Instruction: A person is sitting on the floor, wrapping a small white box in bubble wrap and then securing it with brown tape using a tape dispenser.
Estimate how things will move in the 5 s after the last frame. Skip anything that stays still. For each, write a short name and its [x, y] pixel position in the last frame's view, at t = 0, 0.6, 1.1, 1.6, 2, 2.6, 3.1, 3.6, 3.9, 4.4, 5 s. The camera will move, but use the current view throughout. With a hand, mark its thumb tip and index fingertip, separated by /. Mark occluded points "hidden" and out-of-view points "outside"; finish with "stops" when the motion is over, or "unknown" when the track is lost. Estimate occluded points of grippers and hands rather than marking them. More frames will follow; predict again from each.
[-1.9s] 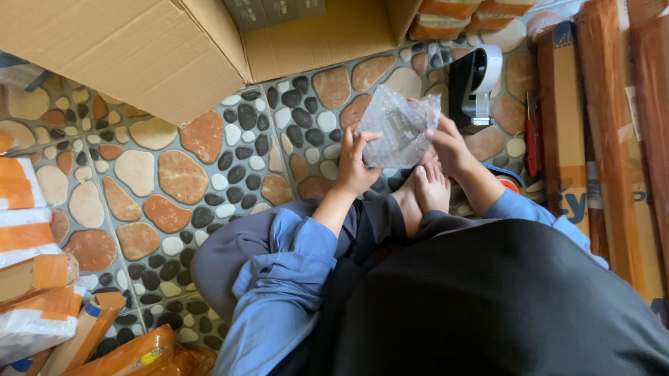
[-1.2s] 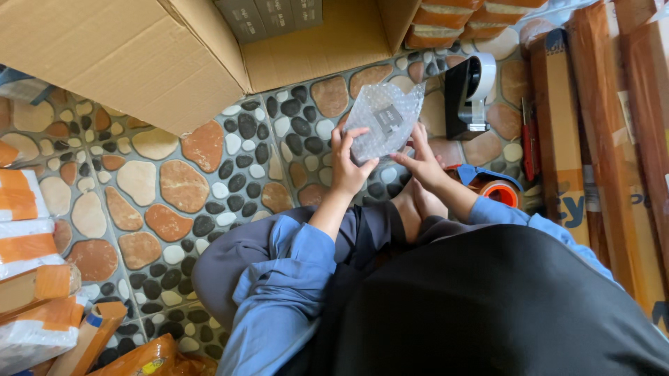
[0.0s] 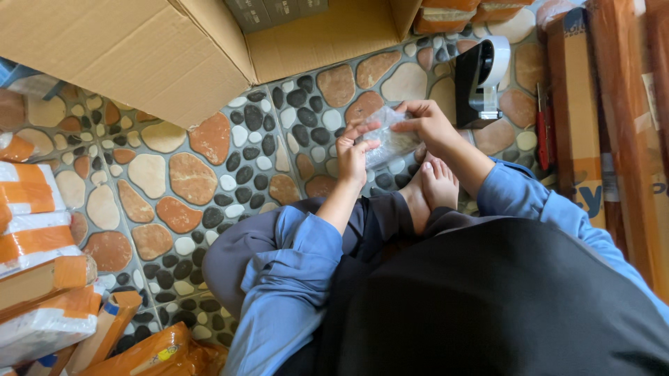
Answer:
orange and blue tape dispenser with brown tape: [502, 177] [502, 177] [502, 177] [502, 177] [502, 177] [502, 177] [502, 177] [502, 177] [475, 190] [450, 175] [467, 181]
left hand: [382, 148]/[381, 129] [379, 149]/[381, 155] [393, 156]/[394, 143] [395, 155]/[396, 142] [396, 153]/[397, 142] [393, 151]/[396, 153] [398, 157]/[389, 158] [388, 147]/[370, 126] [380, 150]/[383, 124] [377, 144]/[387, 124] [409, 187]/[414, 115]
right hand: [391, 136]/[391, 126] [392, 161]/[400, 137] [396, 150]/[400, 145] [499, 105]/[498, 106] [492, 126]/[495, 133] [412, 140]/[413, 143] [397, 149]/[428, 148] [476, 174]/[474, 144] [505, 192]/[498, 165] [472, 164]/[472, 101] [442, 188]/[418, 137]

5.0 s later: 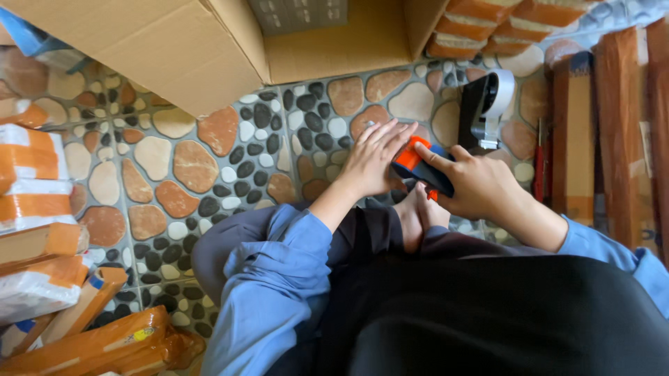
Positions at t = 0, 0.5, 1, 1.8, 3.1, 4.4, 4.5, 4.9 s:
small box in bubble wrap: [389, 159] [352, 138] [343, 139] [357, 145] [345, 138] [346, 120] [348, 122] [363, 137]
orange and blue tape dispenser with brown tape: [423, 169] [386, 170] [384, 171] [375, 165] [376, 159] [490, 195] stops
left hand: [403, 199]/[416, 129] [352, 168]/[349, 121] [372, 182]/[386, 137] [348, 171]/[367, 116] [330, 157]/[335, 119] [289, 117]/[300, 89] [289, 119]/[302, 91] [302, 130]/[319, 102]
right hand: [433, 203]/[417, 151] [398, 197]/[383, 151] [401, 197]/[383, 154] [390, 194]/[375, 149] [390, 194]/[372, 147] [506, 214]/[488, 169] [505, 213]/[491, 174] [451, 154]/[438, 113]

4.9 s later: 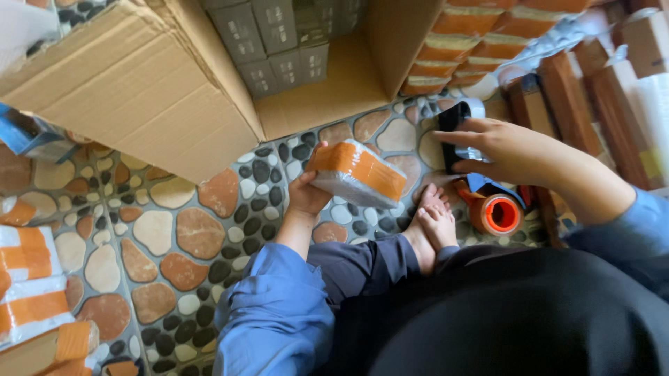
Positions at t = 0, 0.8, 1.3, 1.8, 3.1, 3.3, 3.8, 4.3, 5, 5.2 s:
small box in bubble wrap: [359, 174] [403, 189] [409, 183] outside outside stops
sheet of bubble wrap: [654, 115] [654, 115] [654, 115] [654, 115] [654, 115] [654, 115] outside [645, 94] hidden hidden
left hand: [314, 179]/[324, 150] [350, 179]/[366, 154] [354, 187]/[378, 171] [350, 176]/[375, 151] [341, 171]/[362, 148] [330, 173]/[345, 153] [325, 174]/[336, 159] [329, 172]/[339, 157] stops
right hand: [459, 177]/[439, 143] [429, 221]/[401, 156] [435, 204]/[407, 132] outside outside [649, 84]/outside [668, 94]/outside [480, 201]/[484, 190] [438, 190]/[435, 204] [438, 191]/[437, 202]

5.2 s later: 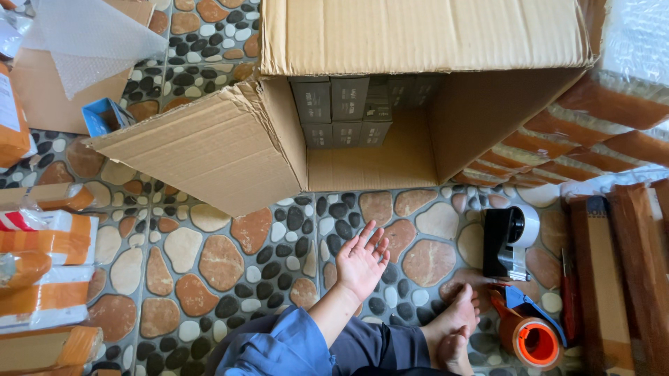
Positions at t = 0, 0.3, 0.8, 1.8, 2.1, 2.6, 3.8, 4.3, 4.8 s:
sheet of bubble wrap: hidden hidden [480, 190] [386, 259] [393, 266] [395, 259] [396, 274] [391, 271] [391, 271]
small white printed product box: [377, 106] [377, 106] [377, 106] [377, 106] [377, 106] [384, 119] [393, 194] [390, 223] [393, 225]
left hand: [358, 244]/[373, 229] [358, 244]/[374, 229] [329, 219]/[360, 201] [352, 259]/[347, 220] [355, 259]/[347, 226] [358, 256]/[344, 229] [361, 253]/[349, 217] [375, 259]/[356, 216] [379, 259]/[358, 218]
right hand: [471, 292]/[467, 301] [471, 293]/[467, 301] [466, 303]/[427, 292] [442, 341]/[419, 321] [401, 187]/[401, 167] [375, 154]/[380, 138] [404, 221]/[377, 190] [395, 255]/[413, 214] [401, 250]/[418, 225]

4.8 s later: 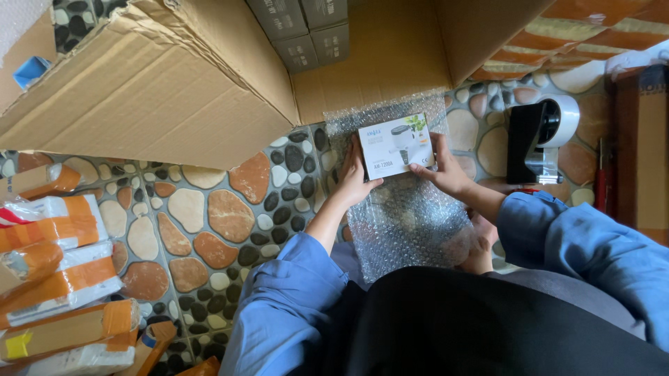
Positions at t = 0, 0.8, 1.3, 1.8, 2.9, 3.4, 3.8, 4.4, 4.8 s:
sheet of bubble wrap: [399, 196] [399, 196] [402, 190] [399, 179] [404, 194] [405, 194] [403, 195] [395, 164] [403, 160]
small white printed product box: [396, 147] [396, 147] [398, 147] [398, 147] [399, 163] [397, 165] [399, 167] [405, 173] [405, 173]
left hand: [386, 185]/[356, 144] [385, 187]/[355, 146] [377, 218]/[361, 164] [412, 266]/[407, 253] [413, 277]/[409, 280] [421, 279]/[409, 277] [425, 282]/[410, 279] [396, 200]/[393, 206] [369, 139]/[368, 143]
right hand: [408, 174]/[425, 141] [409, 173]/[426, 146] [432, 293]/[407, 254] [437, 269]/[425, 251] [415, 194]/[377, 158] [416, 193]/[376, 162] [402, 220]/[384, 179] [424, 184]/[432, 184] [400, 134]/[393, 136]

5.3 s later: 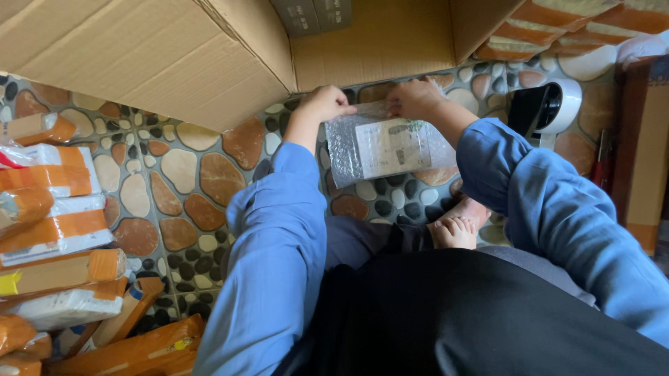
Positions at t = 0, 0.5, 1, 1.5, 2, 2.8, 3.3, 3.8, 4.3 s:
sheet of bubble wrap: [389, 144] [397, 142] [402, 142] [407, 137] [406, 142] [397, 167] [391, 166] [405, 166] [406, 169]
small white printed product box: [392, 146] [392, 146] [392, 146] [400, 148] [409, 159] [404, 181] [395, 179] [409, 178] [411, 182]
left hand: [359, 120]/[349, 122] [384, 123]/[383, 118] [378, 122]/[382, 120] [377, 117]/[381, 115] [393, 129]/[387, 129] [387, 175]/[398, 149] [367, 169]/[379, 152] [391, 179]/[403, 172] [400, 189]/[405, 174]
right hand: [383, 119]/[389, 113] [387, 116]/[394, 110] [394, 119]/[395, 112] [369, 153]/[382, 128] [392, 194]/[381, 160] [401, 168]/[411, 153] [400, 167]/[414, 172] [497, 138]/[494, 144] [427, 196]/[417, 181]

